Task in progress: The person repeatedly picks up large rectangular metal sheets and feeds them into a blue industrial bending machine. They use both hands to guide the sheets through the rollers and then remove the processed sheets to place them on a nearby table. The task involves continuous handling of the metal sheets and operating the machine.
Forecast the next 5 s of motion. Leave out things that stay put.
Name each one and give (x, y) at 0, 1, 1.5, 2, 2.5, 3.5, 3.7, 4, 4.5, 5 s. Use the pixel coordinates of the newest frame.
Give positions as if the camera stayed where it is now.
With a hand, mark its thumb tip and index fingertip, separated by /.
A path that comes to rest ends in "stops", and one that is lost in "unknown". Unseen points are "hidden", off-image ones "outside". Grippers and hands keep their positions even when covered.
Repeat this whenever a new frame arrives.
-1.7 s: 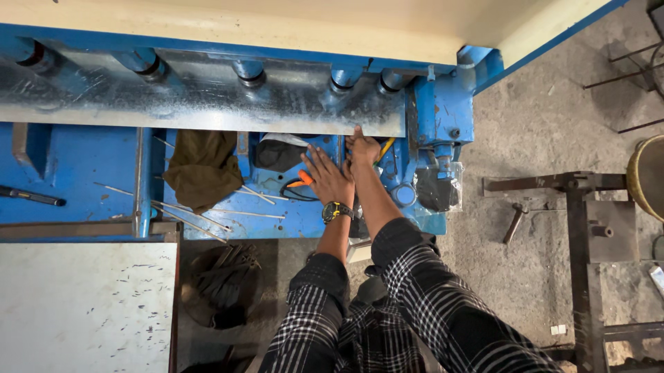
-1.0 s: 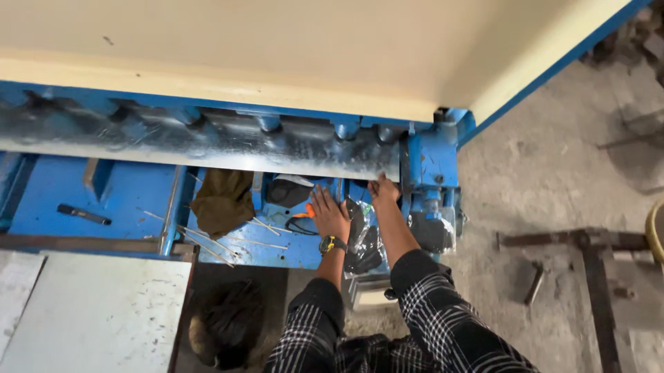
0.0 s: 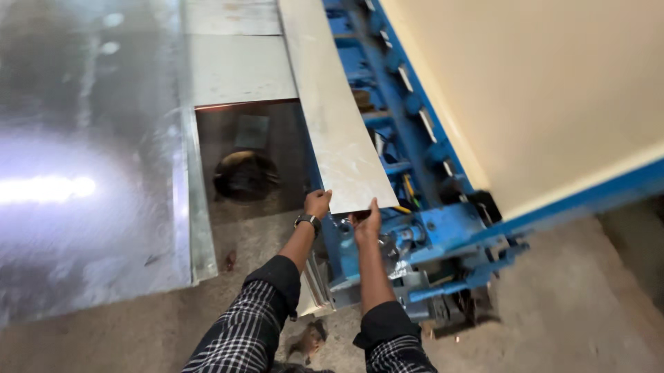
narrow galvanized metal strip: (324, 88) outside outside outside outside outside stops
wide galvanized metal sheet: (88, 145) (88, 145) (88, 145) (88, 145) (88, 145) (189, 105) (167, 120) (161, 129) (138, 102) (159, 92)
left hand: (331, 190)/(329, 198) outside/(14, 88) outside outside outside (131, 223)/(119, 228) (118, 232)/(107, 246) (87, 222)/(79, 242) (67, 227)/(75, 247) (84, 219)/(95, 230)
right hand: (373, 196)/(361, 195) (109, 109)/(110, 99) outside (53, 137)/(49, 135) (70, 156)/(66, 154) (243, 217)/(257, 217) (245, 219)/(252, 218) (241, 219)/(238, 221) (244, 206)/(239, 217) (264, 213)/(259, 227)

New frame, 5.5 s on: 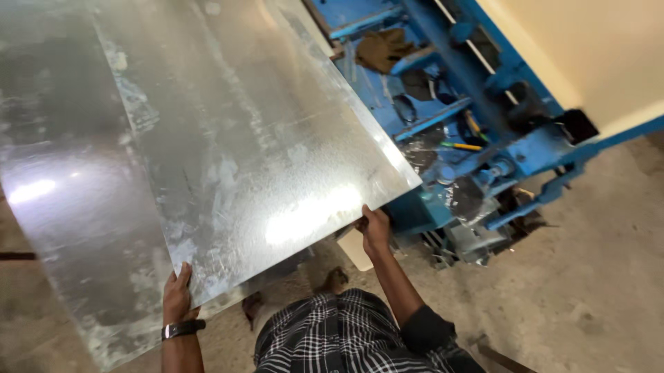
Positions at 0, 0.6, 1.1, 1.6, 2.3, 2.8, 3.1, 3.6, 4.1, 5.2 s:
wide galvanized metal sheet: (228, 114) (228, 83) (254, 59) (287, 49) (307, 63) (309, 67) (312, 67) (322, 67) (338, 83) (337, 79)
left hand: (184, 264)/(191, 262) (215, 221)/(211, 226) (259, 221)/(261, 218) (308, 189)/(297, 193) (347, 216)/(345, 219) (342, 215)/(338, 221) (347, 228)/(333, 237) (343, 225)/(344, 230) (329, 205)/(329, 212) (316, 183)/(318, 194)
right hand: (365, 206)/(362, 212) (364, 181)/(362, 186) (309, 235)/(301, 242) (355, 226)/(349, 226) (425, 183)/(431, 180) (428, 185)/(434, 193) (424, 190)/(424, 203) (414, 199)/(416, 207) (384, 182)/(389, 187) (378, 166)/(378, 176)

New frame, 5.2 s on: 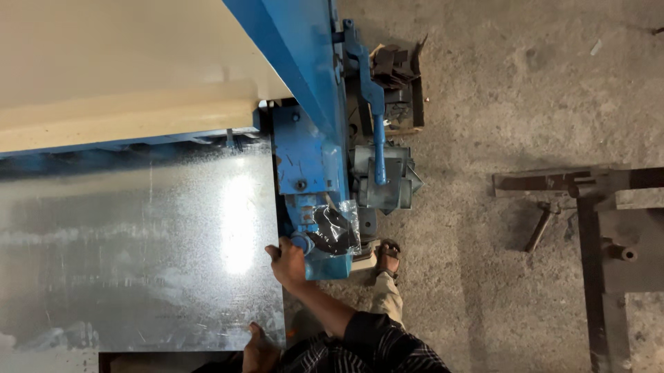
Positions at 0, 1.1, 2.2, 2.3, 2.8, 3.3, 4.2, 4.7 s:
wide galvanized metal sheet: (130, 254) (125, 223) (144, 227) (141, 224) (147, 223) (149, 223) (147, 220) (103, 217)
left hand: (249, 314)/(264, 316) (283, 203)/(267, 169) (261, 215)/(247, 180) (260, 217)/(247, 182) (266, 229)/(250, 195) (264, 232)/(248, 198) (268, 230)/(251, 196) (254, 267)/(240, 233)
right hand: (267, 246)/(278, 251) (318, 292)/(337, 287) (330, 286)/(343, 299) (327, 286)/(340, 298) (333, 284)/(347, 295) (335, 288)/(345, 301) (336, 284)/(348, 295) (315, 276)/(332, 295)

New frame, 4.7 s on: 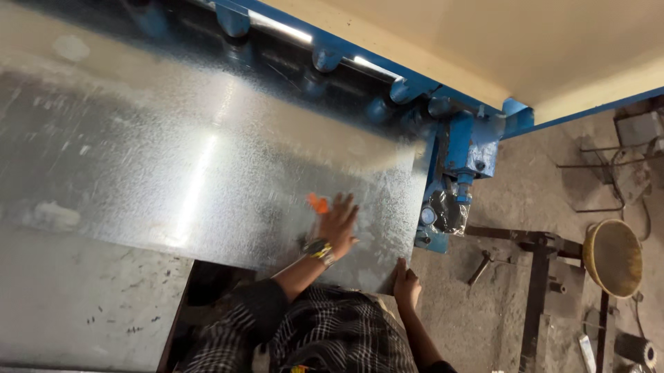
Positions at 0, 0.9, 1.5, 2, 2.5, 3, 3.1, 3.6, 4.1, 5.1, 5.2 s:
wide galvanized metal sheet: (187, 150) (187, 162) (191, 166) (190, 169) (190, 173) (191, 172) (191, 172) (191, 171) (190, 163) stops
left hand: (358, 239)/(356, 206) (344, 247)/(341, 222) (344, 245)/(340, 219) (343, 240)/(340, 216) (343, 240)/(340, 217) (343, 240)/(340, 217) (343, 241)/(340, 217) (341, 241)/(338, 217) (341, 239)/(338, 216) (296, 189)/(284, 164) (295, 188)/(284, 164)
right hand: (401, 257)/(400, 277) (401, 261)/(400, 279) (403, 259)/(402, 275) (404, 259)/(402, 277) (405, 260)/(404, 272) (404, 259)/(403, 271) (403, 259)/(403, 271) (402, 259)/(401, 275) (389, 235)/(416, 225) (346, 188)/(360, 167) (346, 188)/(359, 167)

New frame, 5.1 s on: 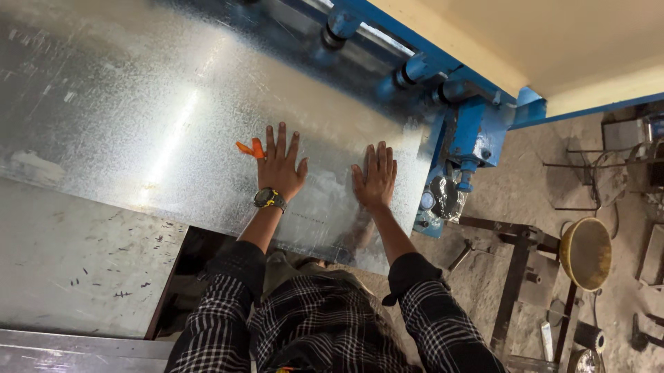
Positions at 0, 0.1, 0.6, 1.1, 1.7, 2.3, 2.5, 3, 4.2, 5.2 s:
wide galvanized metal sheet: (192, 119) (193, 117) (206, 114) (232, 119) (248, 137) (251, 95) (250, 89) (236, 90) (232, 70) (233, 74)
left hand: (304, 160)/(295, 133) (304, 160)/(295, 133) (305, 160)/(297, 133) (310, 172)/(299, 146) (337, 274)/(350, 233) (344, 224)/(357, 180) (341, 220)/(356, 173) (370, 222)/(376, 186) (397, 195)/(401, 163) (393, 197)/(397, 165)
right hand: (355, 165)/(372, 145) (355, 165)/(372, 145) (359, 190)/(370, 168) (362, 267)/(371, 230) (370, 284)/(367, 241) (382, 225)/(388, 197) (387, 206)/(414, 186) (370, 199)/(376, 194) (426, 171)/(419, 181) (425, 173)/(417, 183)

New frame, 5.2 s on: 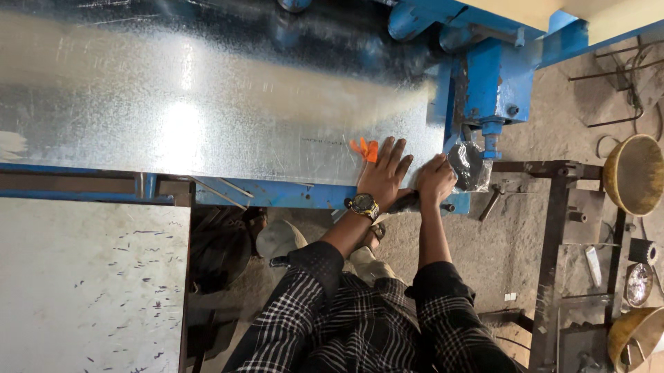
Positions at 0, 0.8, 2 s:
left hand: (410, 192)/(410, 155) (404, 170)/(387, 132) (389, 150)/(360, 116)

